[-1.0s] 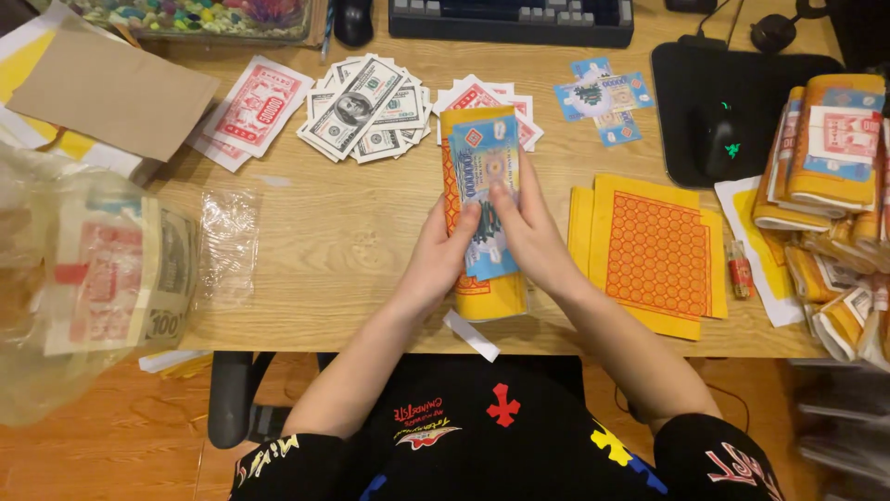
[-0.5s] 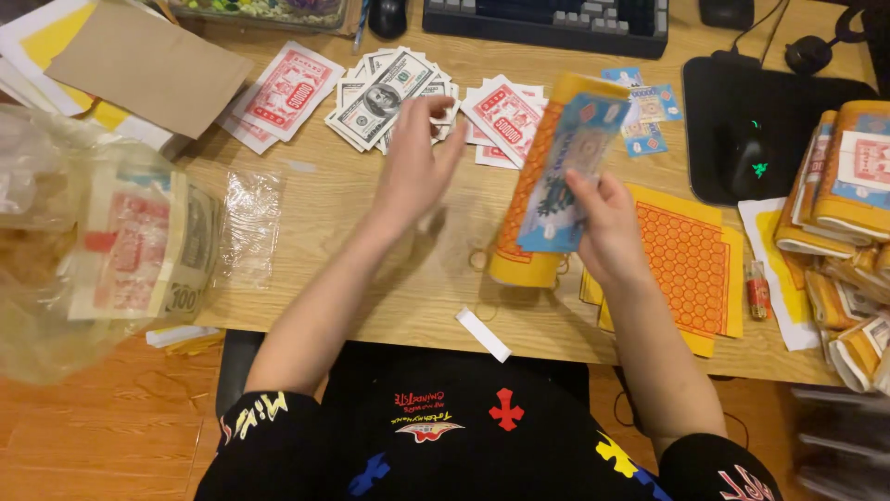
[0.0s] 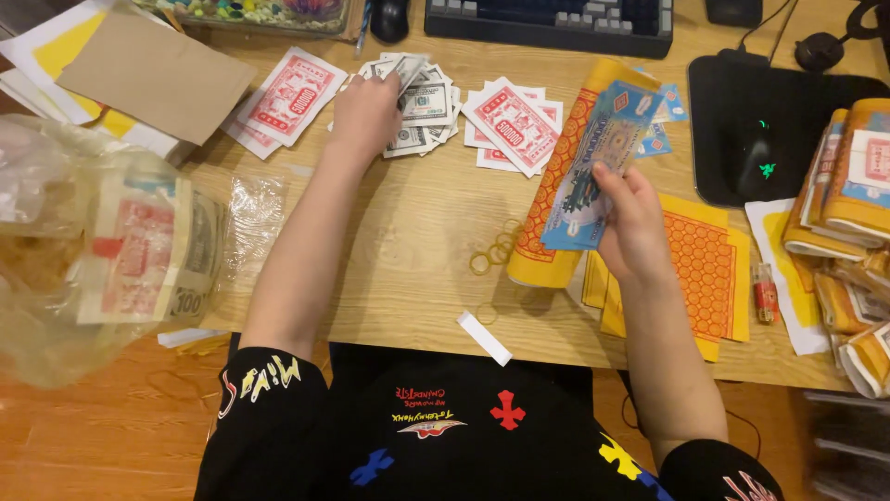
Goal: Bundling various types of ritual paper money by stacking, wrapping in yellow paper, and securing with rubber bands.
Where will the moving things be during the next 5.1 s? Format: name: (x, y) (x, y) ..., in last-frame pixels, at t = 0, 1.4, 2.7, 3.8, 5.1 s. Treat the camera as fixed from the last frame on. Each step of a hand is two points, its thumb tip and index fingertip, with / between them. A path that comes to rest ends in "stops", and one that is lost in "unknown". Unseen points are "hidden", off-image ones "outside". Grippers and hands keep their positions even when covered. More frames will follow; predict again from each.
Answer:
yellow paper bundle with blue note: (581, 174) (389, 168) (429, 196) (480, 249) (467, 229)
red and white ritual note: (512, 125) (512, 125) (466, 122) (488, 252) (490, 236)
left hand: (389, 104)/(386, 94) (383, 172)/(381, 149) (417, 189)/(419, 174) (461, 224)/(473, 205) (456, 219)/(454, 214)
right hand: (597, 168)/(594, 156) (574, 108)/(565, 93) (516, 174)/(479, 134) (546, 266)/(536, 217) (541, 255)/(542, 228)

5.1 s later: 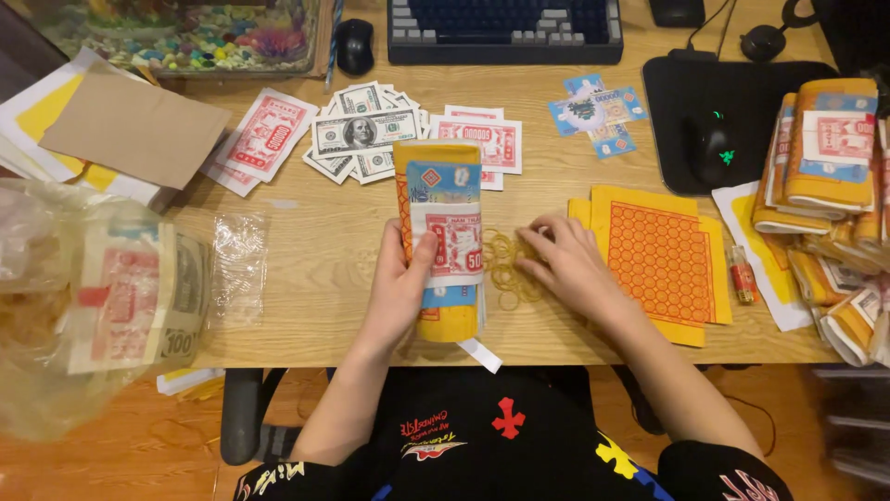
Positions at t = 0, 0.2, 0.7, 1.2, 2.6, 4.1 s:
yellow paper bundle with blue note: (441, 241) (443, 244) (496, 282) (490, 280) (461, 203) (534, 193)
red and white ritual note: (451, 244) (453, 245) (497, 291) (494, 288) (476, 182) (536, 209)
yellow rubber band: hidden (514, 254) hidden hidden hidden (527, 218)
left hand: (429, 232)/(428, 227) (432, 235)/(432, 228) (490, 269)/(496, 259) (485, 267)/(488, 259) (475, 257)/(501, 232) (501, 212)/(493, 166)
right hand: (520, 259)/(519, 232) (520, 254)/(521, 249) (515, 262)/(525, 264) (528, 264)/(517, 267) (488, 211)/(488, 197) (540, 183)/(544, 177)

